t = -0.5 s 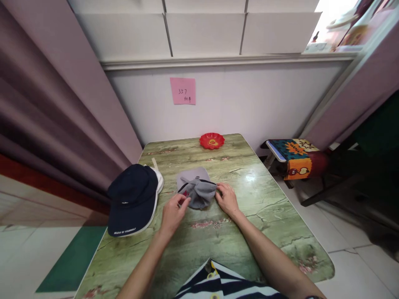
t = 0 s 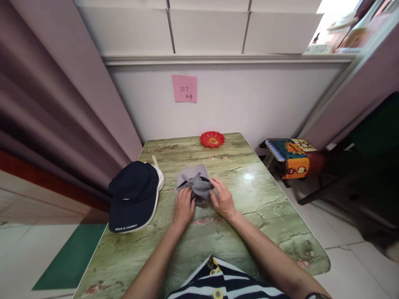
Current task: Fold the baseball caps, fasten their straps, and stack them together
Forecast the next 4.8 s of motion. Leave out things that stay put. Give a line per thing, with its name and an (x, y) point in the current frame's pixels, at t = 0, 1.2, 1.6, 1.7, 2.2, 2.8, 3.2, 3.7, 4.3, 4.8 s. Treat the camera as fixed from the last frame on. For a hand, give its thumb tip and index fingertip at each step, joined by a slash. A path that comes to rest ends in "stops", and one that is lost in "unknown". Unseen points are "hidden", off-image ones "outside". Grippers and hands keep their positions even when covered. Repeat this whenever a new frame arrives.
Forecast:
gray baseball cap: (195, 184) (199, 185) (202, 186) (202, 186) (203, 186) (205, 190) (203, 189) (198, 190) (198, 187) (199, 186)
left hand: (194, 199)/(195, 189) (197, 199)/(198, 191) (197, 198)/(198, 190) (198, 197)/(198, 190) (198, 197)/(199, 190) (209, 185)/(210, 179) (207, 190)/(205, 187) (203, 193)/(199, 187) (199, 188)/(198, 183) (201, 189)/(199, 182)
right hand: (213, 192)/(209, 180) (214, 183)/(211, 183) (224, 182)/(223, 181) (227, 180)/(223, 182) (237, 178)/(230, 178) unknown

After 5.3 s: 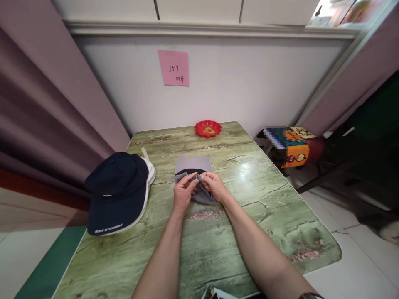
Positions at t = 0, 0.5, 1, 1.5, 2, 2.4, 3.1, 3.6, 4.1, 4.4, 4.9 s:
gray baseball cap: (194, 176) (194, 176) (194, 176) (194, 176) (193, 177) (188, 175) stops
left hand: (198, 181)/(196, 173) (198, 181)/(197, 173) (199, 182)/(196, 176) (201, 184)/(198, 180) (190, 178)/(188, 179) (179, 175)/(176, 177) (194, 180)/(193, 180) (187, 177)/(186, 179) (186, 176)/(184, 178) (192, 179)/(190, 179) (198, 183)/(198, 177)
right hand: (201, 176)/(202, 180) (200, 177)/(201, 181) (203, 177)/(204, 178) (201, 178)/(202, 179) (203, 177)/(199, 176) (204, 187)/(203, 182) (195, 183)/(195, 178) (196, 184)/(199, 173) (197, 185)/(198, 176) (193, 185)/(192, 178) (201, 176)/(201, 175)

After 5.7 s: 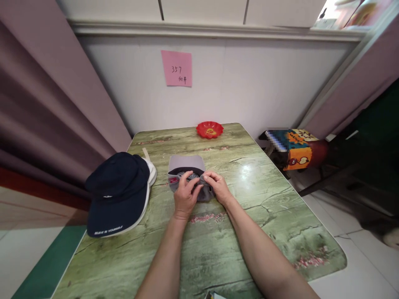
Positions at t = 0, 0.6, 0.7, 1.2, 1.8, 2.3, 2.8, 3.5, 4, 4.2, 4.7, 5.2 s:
left hand: (200, 185)/(200, 179) (201, 186)/(203, 181) (202, 186)/(203, 181) (202, 187)/(204, 181) (203, 187)/(204, 181) (198, 185)/(193, 177) (198, 185)/(197, 185) (198, 184)/(196, 186) (197, 183)/(195, 186) (195, 183)/(193, 186) (188, 182)/(186, 183) (197, 184)/(196, 178)
right hand: (204, 178)/(203, 179) (205, 181)/(207, 183) (205, 182)/(207, 184) (205, 181)/(208, 184) (203, 183)/(207, 184) (202, 182)/(203, 181) (201, 182)/(202, 182) (196, 190)/(196, 178) (196, 188)/(196, 182) (196, 188)/(196, 181) (197, 186)/(197, 176) (201, 182)/(199, 179)

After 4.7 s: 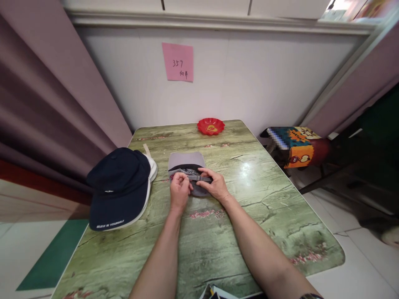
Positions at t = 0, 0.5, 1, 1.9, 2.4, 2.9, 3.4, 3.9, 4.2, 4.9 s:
gray baseball cap: (189, 173) (187, 172) (187, 172) (188, 172) (188, 171) (188, 171) (188, 173) (187, 173) (190, 172) (199, 179)
left hand: (189, 178)/(186, 179) (197, 180)/(197, 174) (199, 181)/(197, 177) (196, 177)/(191, 178) (197, 177)/(196, 180) (197, 178)/(195, 182) (189, 177)/(188, 177) (190, 187)/(187, 189) (193, 191)/(193, 186) (194, 206)/(190, 191)
right hand: (197, 182)/(198, 172) (201, 178)/(199, 175) (202, 178)/(201, 181) (198, 180)/(198, 173) (196, 181)/(197, 175) (197, 180)/(194, 176) (200, 179)/(201, 178) (194, 194)/(197, 182) (202, 187)/(204, 183) (207, 215)/(199, 187)

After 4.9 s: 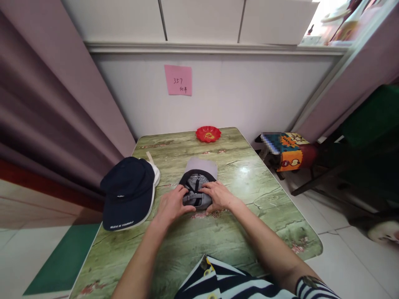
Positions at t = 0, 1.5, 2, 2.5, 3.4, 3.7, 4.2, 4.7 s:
gray baseball cap: (199, 184) (195, 199) (201, 193) (201, 194) (244, 137) (250, 165) (253, 170) (254, 173)
left hand: (194, 208)/(191, 194) (175, 196)/(178, 196) (177, 196)/(176, 197) (188, 213)/(184, 208) (187, 215)/(185, 211) (187, 215)/(185, 211) (187, 216)/(185, 211) (186, 220)/(186, 215)
right hand: (206, 215)/(199, 191) (220, 185)/(216, 188) (222, 188)/(224, 188) (216, 215)/(217, 227) (256, 147)/(256, 145) (268, 175)/(269, 174) (264, 188)/(268, 189) (235, 212)/(237, 214)

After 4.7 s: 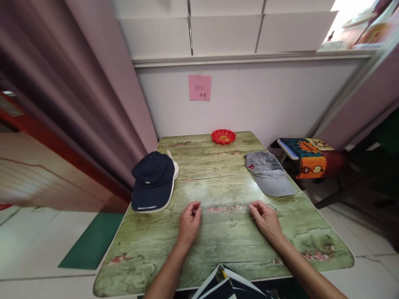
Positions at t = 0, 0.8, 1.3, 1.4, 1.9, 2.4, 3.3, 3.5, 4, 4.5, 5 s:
navy baseball cap: (153, 180) (157, 180) (151, 171) (152, 167) (217, 182) (224, 188) (219, 190) (222, 194) (223, 185) (223, 192) (221, 191)
left hand: (201, 208)/(201, 205) (152, 171)/(147, 168) (144, 157)/(141, 156) (146, 153)/(142, 152) (208, 165)/(205, 168) (205, 182)/(216, 189) (216, 161)/(213, 166) (217, 166)/(213, 169) (209, 171)/(211, 172) (203, 183)/(204, 183) (211, 196)/(213, 190)
right hand: (250, 207)/(250, 210) (225, 185)/(226, 189) (226, 185)/(226, 189) (226, 185)/(226, 189) (235, 182)/(224, 177) (239, 182)/(230, 182) (225, 188)/(226, 185) (227, 186)/(230, 183) (238, 178)/(237, 172) (246, 193)/(240, 179) (217, 226)/(217, 228)

